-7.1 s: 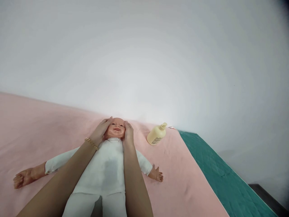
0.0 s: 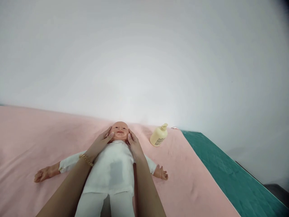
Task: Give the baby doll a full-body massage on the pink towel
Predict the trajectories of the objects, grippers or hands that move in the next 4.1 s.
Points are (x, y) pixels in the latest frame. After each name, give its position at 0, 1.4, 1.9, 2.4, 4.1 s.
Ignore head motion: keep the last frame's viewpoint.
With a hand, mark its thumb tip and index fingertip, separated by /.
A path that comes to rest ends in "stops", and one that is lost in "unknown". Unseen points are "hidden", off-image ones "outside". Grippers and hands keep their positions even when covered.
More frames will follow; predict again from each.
left hand: (114, 131)/(113, 126) (115, 131)/(112, 126) (119, 136)/(114, 126) unknown
right hand: (128, 132)/(127, 128) (127, 134)/(128, 128) (120, 138)/(128, 127) (123, 135)/(128, 127) (125, 134)/(128, 128)

